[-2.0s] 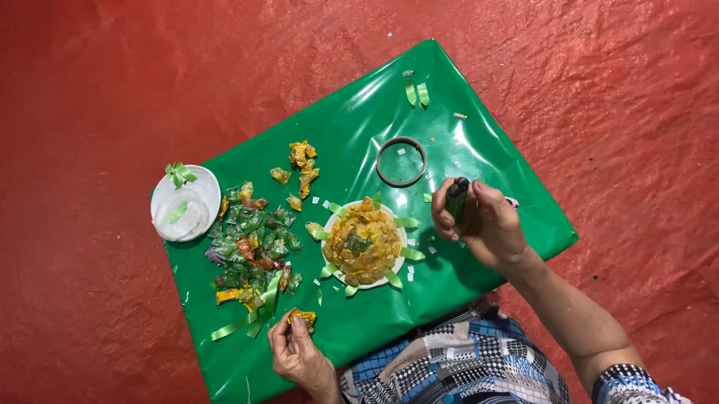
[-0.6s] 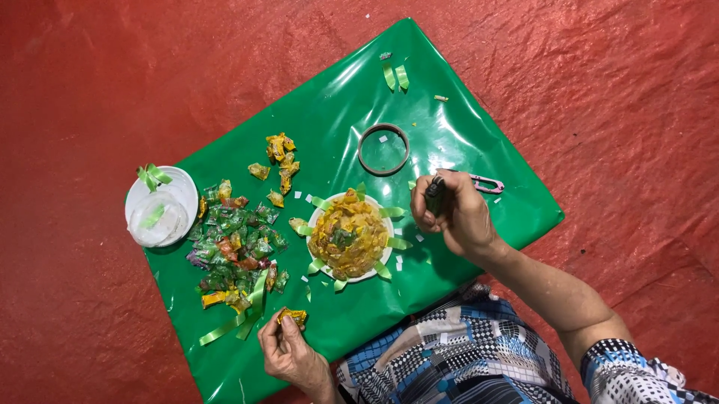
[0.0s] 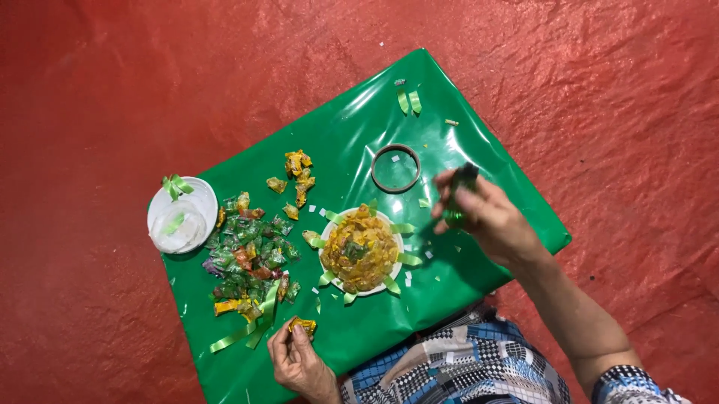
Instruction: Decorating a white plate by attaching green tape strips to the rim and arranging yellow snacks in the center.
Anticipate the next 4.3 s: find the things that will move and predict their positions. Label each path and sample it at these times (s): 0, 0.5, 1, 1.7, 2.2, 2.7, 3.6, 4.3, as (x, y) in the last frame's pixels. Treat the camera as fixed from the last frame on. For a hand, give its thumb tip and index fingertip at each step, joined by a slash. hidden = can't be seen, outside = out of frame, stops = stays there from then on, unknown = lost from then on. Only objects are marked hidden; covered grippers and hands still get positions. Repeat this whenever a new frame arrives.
green lighter: (460, 194) (486, 233) (468, 203) (458, 216) (447, 212) (450, 202) (446, 198) (472, 188)
right hand: (457, 196)/(439, 181) (496, 243)/(466, 234) (488, 176)/(463, 220) (456, 203)/(449, 231) (446, 194)/(433, 221) (465, 176)/(446, 216) (448, 176)/(434, 208) (476, 172)/(457, 199)

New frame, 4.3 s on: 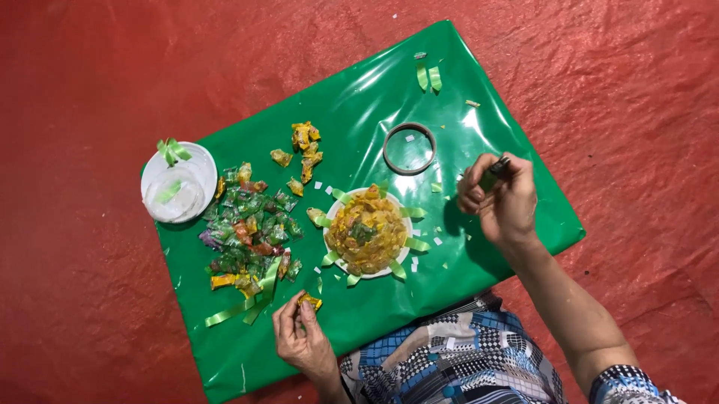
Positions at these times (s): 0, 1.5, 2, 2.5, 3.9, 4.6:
green lighter: (493, 174) (464, 158) (464, 158) (464, 158) (469, 146) (468, 148)

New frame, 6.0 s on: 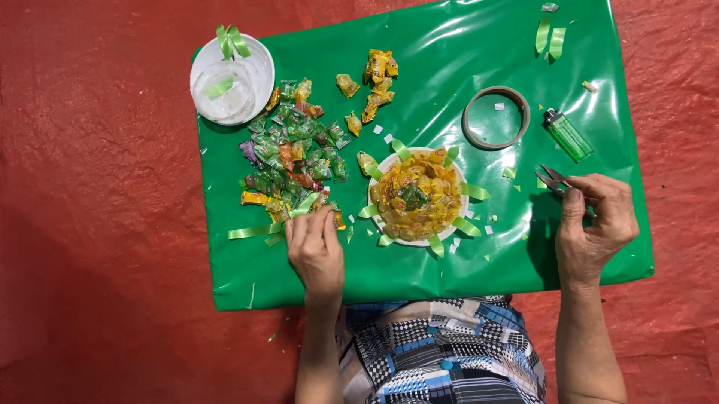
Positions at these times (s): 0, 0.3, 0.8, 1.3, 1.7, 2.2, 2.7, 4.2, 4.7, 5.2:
yellow candy in translucent wrapper: (353, 123) (353, 123) (353, 123) (353, 123) (353, 123) (353, 123) (353, 123) (429, 254) (432, 260) (452, 280)
left hand: (331, 213)/(329, 207) (331, 206)/(322, 193) (321, 251)/(315, 241) (327, 253)/(321, 244) (330, 251)/(326, 243) (330, 252)/(328, 245) (330, 252)/(328, 244) (421, 262)/(416, 250) (421, 273)/(420, 255) (435, 287)/(435, 277)
right hand: (577, 184)/(573, 181) (576, 184)/(571, 181) (586, 196)/(599, 176) (592, 193)/(603, 174) (583, 190)/(585, 178) (577, 190)/(575, 178) (594, 188)/(592, 177) (457, 265)/(462, 234) (456, 267)/(452, 258) (451, 291)/(455, 270)

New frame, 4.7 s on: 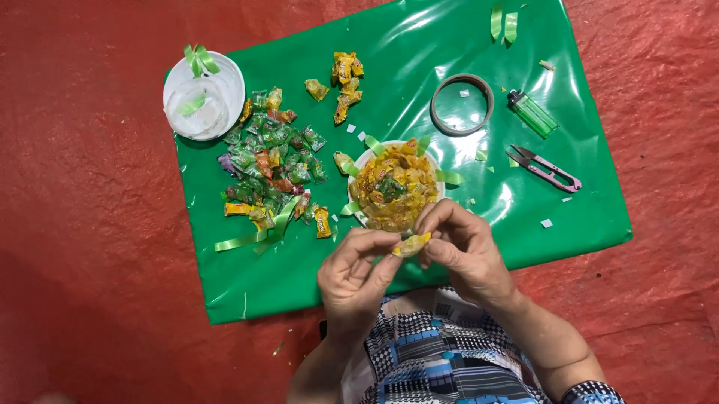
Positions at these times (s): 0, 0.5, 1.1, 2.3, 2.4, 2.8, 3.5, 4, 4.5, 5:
yellow candy in translucent wrapper: (411, 245) (431, 261) (432, 252) (421, 294) (423, 299) (438, 307) (425, 313) (423, 317) (430, 306) (390, 306)
left hand: (399, 256)/(395, 239) (410, 266)/(409, 256) (415, 262)/(418, 254) (422, 298)/(422, 290) (419, 299)/(419, 293) (433, 307)/(436, 300) (408, 302)/(409, 315) (413, 324)/(412, 315) (424, 315)/(429, 296) (371, 307)/(382, 302)
right hand: (428, 245)/(426, 238) (427, 269)/(430, 249) (430, 258)/(434, 252) (431, 297)/(438, 298) (430, 309)/(433, 295) (441, 301)/(449, 305) (429, 317)/(441, 325) (427, 310)/(432, 321) (441, 311)/(435, 310) (426, 309)/(426, 318)

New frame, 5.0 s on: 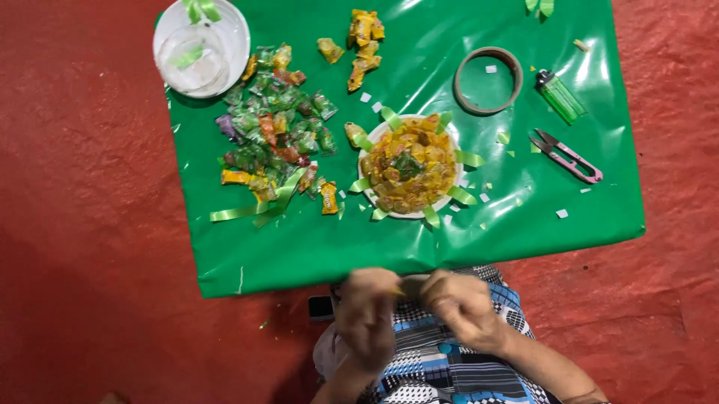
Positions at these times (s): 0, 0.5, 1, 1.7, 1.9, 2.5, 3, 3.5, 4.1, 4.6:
yellow candy in translucent wrapper: (399, 292) (256, 239) (263, 175) stops
yellow candy in translucent wrapper: (329, 49) (329, 49) (329, 49) (329, 49) (334, 52) (342, 88) (455, 222) (456, 276) (447, 309) (442, 315)
left hand: (384, 293)/(394, 287) (248, 244)/(238, 235) (235, 188)/(222, 187) (307, 115)/(300, 109) (328, 58)/(327, 50) (354, 97)/(347, 79) (466, 236)/(466, 187) (454, 277)/(461, 266) (447, 304)/(443, 307) (437, 299)/(435, 309)
right hand: (439, 297)/(436, 305) (544, 186)/(545, 180) (539, 186)/(538, 181) (539, 189)/(541, 178) (541, 187)/(543, 178) (546, 189)/(543, 182) (478, 228)/(464, 212) (461, 264)/(456, 276) (445, 311)/(446, 315) (436, 318)/(438, 326)

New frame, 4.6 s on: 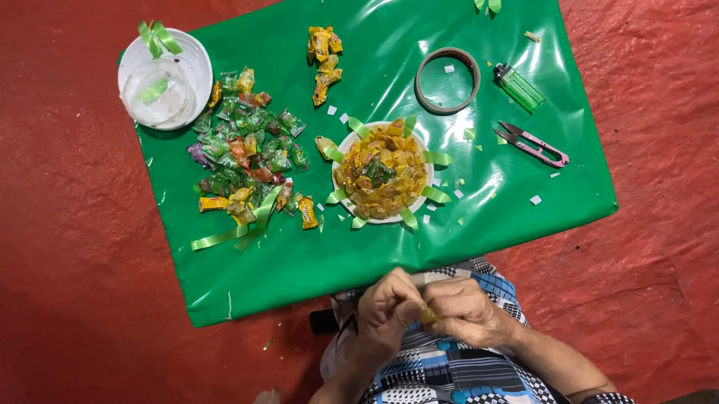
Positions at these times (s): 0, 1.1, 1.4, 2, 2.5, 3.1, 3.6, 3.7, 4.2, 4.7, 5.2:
yellow candy in translucent wrapper: (427, 315) (393, 272) (332, 226) (341, 195) stops
left hand: (417, 300)/(419, 310) (400, 280)/(384, 261) (341, 230)/(329, 217) (348, 202)/(332, 182) (352, 205)/(332, 185) (354, 207)/(337, 185) (349, 207)/(336, 185) (349, 208)/(335, 186) (314, 214)/(303, 195) (290, 224)/(281, 214) (304, 198)/(279, 178)
right hand: (422, 319)/(426, 326) (402, 271)/(399, 264) (458, 203)/(455, 200) (466, 195)/(462, 194) stops

